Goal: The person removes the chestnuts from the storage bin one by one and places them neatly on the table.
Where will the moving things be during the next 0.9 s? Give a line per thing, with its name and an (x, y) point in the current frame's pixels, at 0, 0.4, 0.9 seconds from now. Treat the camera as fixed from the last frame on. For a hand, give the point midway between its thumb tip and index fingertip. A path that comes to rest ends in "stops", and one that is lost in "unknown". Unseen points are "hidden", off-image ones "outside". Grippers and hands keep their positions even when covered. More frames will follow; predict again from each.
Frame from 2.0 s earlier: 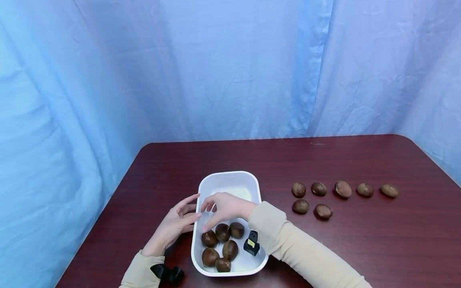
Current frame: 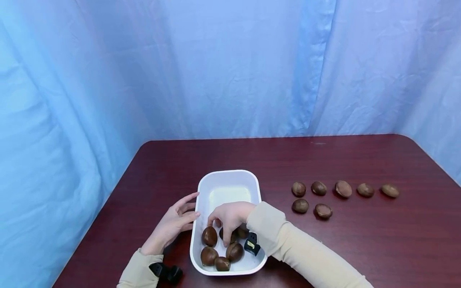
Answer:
brown chestnut: (225, 234) (226, 233) (215, 223)
right hand: (222, 238) (219, 231) (212, 221)

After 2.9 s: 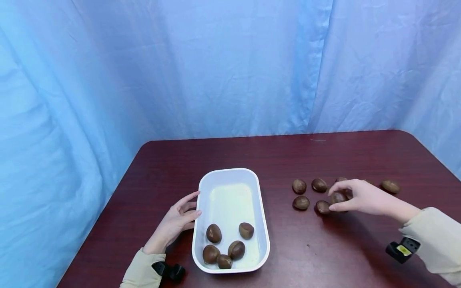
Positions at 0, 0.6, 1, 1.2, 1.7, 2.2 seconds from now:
brown chestnut: (339, 199) (352, 210) (350, 209) stops
right hand: (330, 200) (343, 210) (345, 208) (345, 207) (349, 202) (345, 193)

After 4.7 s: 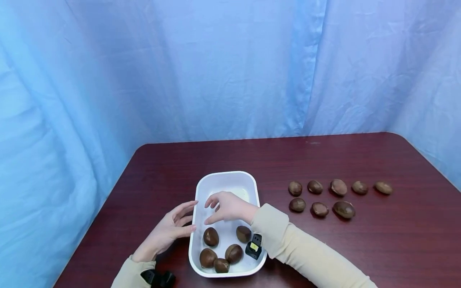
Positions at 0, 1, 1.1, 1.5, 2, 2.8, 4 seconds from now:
brown chestnut: (211, 237) (210, 239) (211, 235) (209, 228) (213, 225) (211, 219) (209, 199)
right hand: (209, 214) (209, 233) (210, 233) (215, 232) (218, 228) (215, 225) (206, 203)

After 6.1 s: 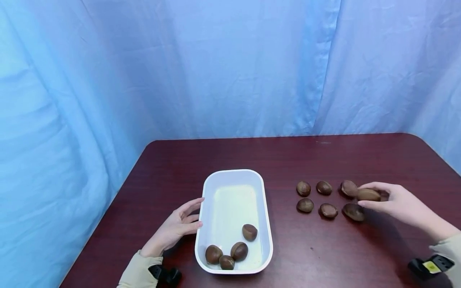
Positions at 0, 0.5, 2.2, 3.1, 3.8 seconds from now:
brown chestnut: (368, 196) (391, 208) (391, 211) hidden hidden
right hand: (358, 195) (382, 206) (386, 210) unknown

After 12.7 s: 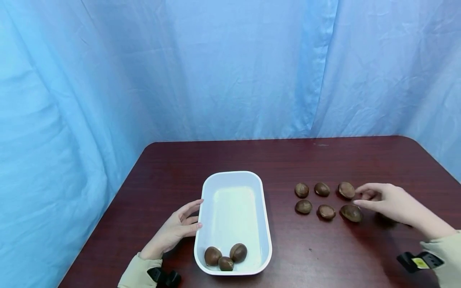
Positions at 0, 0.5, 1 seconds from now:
right hand: (355, 197) (298, 196) unknown

